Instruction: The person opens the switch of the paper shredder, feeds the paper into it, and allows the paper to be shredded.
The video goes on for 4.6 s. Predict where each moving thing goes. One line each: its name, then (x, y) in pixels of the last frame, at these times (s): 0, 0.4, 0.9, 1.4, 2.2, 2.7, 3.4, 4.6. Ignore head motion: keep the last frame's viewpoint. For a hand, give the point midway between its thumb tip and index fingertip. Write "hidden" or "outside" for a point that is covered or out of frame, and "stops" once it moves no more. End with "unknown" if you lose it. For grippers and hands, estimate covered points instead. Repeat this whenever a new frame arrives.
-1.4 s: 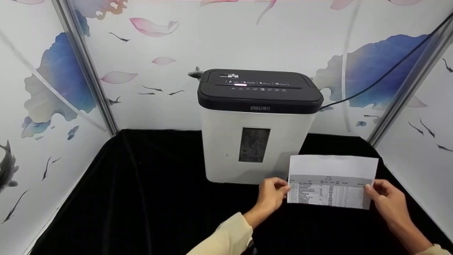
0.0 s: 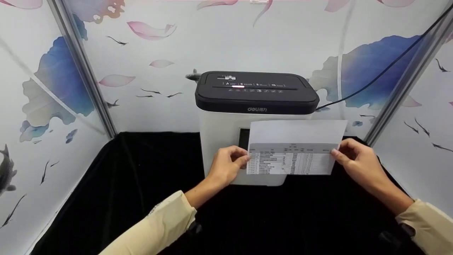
printed paper sheet: (294, 147) (284, 132) (274, 104) (268, 72) (262, 58) (258, 64) (257, 67) hidden
left hand: (252, 157) (242, 143) (229, 118) (221, 88) (221, 69) (219, 77) (221, 65) unknown
right hand: (334, 152) (327, 139) (317, 113) (313, 80) (302, 68) (299, 73) (297, 77) unknown

